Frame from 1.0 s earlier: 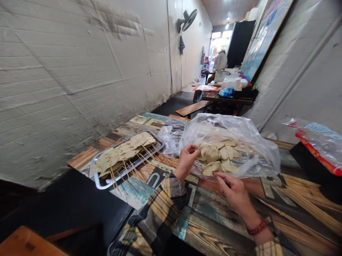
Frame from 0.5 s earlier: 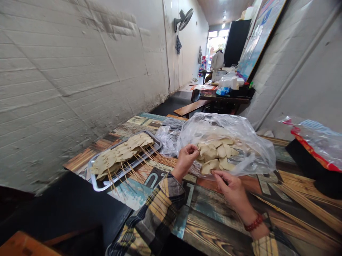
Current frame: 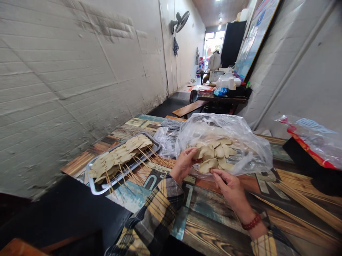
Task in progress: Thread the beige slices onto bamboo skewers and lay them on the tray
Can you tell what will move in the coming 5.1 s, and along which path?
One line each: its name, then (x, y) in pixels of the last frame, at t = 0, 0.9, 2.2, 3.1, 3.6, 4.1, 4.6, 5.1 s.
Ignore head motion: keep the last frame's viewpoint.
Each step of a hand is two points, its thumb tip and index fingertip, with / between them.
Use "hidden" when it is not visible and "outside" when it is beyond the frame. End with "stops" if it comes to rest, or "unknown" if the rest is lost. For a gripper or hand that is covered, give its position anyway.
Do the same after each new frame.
bamboo skewer with beige slices: (207, 161) (205, 163) (219, 158) (205, 165) stops
left hand: (199, 149)/(201, 151) (201, 151)/(201, 154) (200, 158)/(200, 156) (191, 150)/(190, 148) (193, 151)/(192, 149) stops
right hand: (213, 174)/(209, 173) (211, 175)/(208, 179) (225, 166)/(220, 169) (213, 178)/(209, 180) (212, 178)/(208, 180) (213, 178)/(208, 181) (212, 178)/(209, 181) (213, 178)/(208, 177)

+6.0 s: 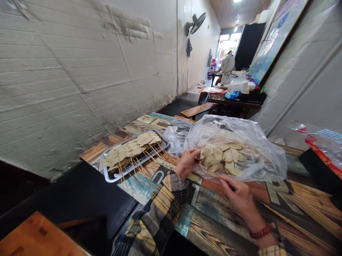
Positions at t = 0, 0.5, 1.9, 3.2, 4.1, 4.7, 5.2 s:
left hand: (203, 151)/(201, 154) (203, 151)/(203, 153) (208, 154)/(204, 155) (207, 151)/(206, 150) (212, 155)/(212, 155) (210, 152)/(212, 152) (203, 148)/(203, 150)

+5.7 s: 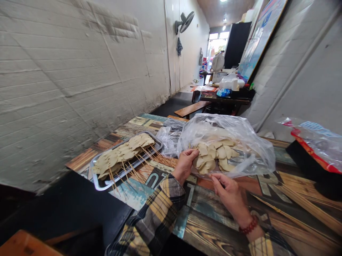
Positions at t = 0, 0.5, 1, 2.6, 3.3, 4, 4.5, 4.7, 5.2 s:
bamboo skewer with beige slices: (206, 163) (210, 160) (210, 159) (217, 158) (224, 156) (224, 156) (228, 156) (226, 158) (213, 161)
left hand: (201, 151)/(200, 153) (205, 155)/(206, 154) (208, 157)/(209, 156) (198, 148)/(197, 147) (194, 154)/(195, 152) (200, 147)/(195, 148) (204, 144)/(203, 144) (204, 144)/(199, 141) (198, 150)/(196, 147)
right hand: (212, 177)/(208, 179) (215, 173)/(212, 177) (215, 174)/(211, 177) (223, 170)/(219, 171) (230, 167)/(225, 168) (229, 166)/(222, 167) (232, 165)/(224, 166) (232, 165)/(224, 166) (219, 174)/(215, 178)

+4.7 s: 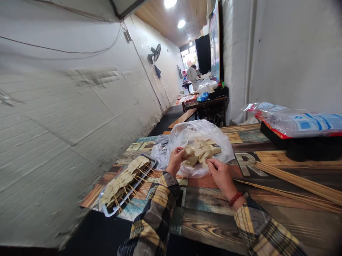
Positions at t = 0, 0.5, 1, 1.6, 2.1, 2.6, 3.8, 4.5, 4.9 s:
bamboo skewer with beige slices: (204, 156) (195, 163) (194, 169) stops
beige slice: (188, 151) (183, 155) (179, 156) (177, 155) (178, 155) stops
left hand: (186, 150)/(183, 149) (181, 157)/(181, 155) (176, 159)/(176, 155) (176, 158)/(176, 156) (178, 158)/(178, 157) (176, 158)/(176, 157) (178, 161)/(178, 161) stops
right hand: (208, 161)/(205, 164) (201, 172)/(201, 177) (200, 178)/(201, 181) (199, 178)/(201, 181) (200, 178)/(201, 181) (200, 178)/(200, 180) (201, 178)/(201, 178) (199, 178)/(200, 181) (199, 178)/(200, 182)

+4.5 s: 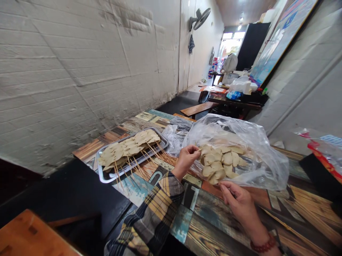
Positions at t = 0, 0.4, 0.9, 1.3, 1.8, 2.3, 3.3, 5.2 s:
bamboo skewer with beige slices: (214, 170) (213, 169) (213, 168) (212, 168) (213, 167) (210, 168) (207, 166) hidden
left hand: (202, 152)/(201, 154) (204, 154)/(202, 155) (205, 153)/(204, 155) (204, 153)/(201, 155) (206, 154)/(203, 152) (204, 149)/(206, 151) (203, 150)/(204, 150) (210, 154)/(209, 156)
right hand: (222, 186)/(218, 187) (221, 185)/(217, 188) (222, 183)/(217, 185) (221, 184)/(217, 186) (220, 183)/(217, 187) (217, 182)/(214, 184) (214, 185)/(211, 189) unknown

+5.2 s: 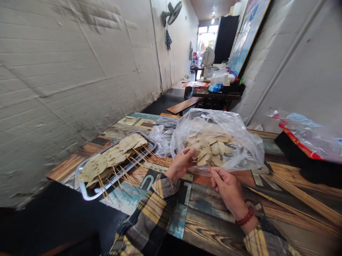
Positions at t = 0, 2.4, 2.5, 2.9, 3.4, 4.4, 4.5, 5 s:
bamboo skewer with beige slices: hidden (140, 143) (122, 148) (127, 155) (127, 151) (126, 144) stops

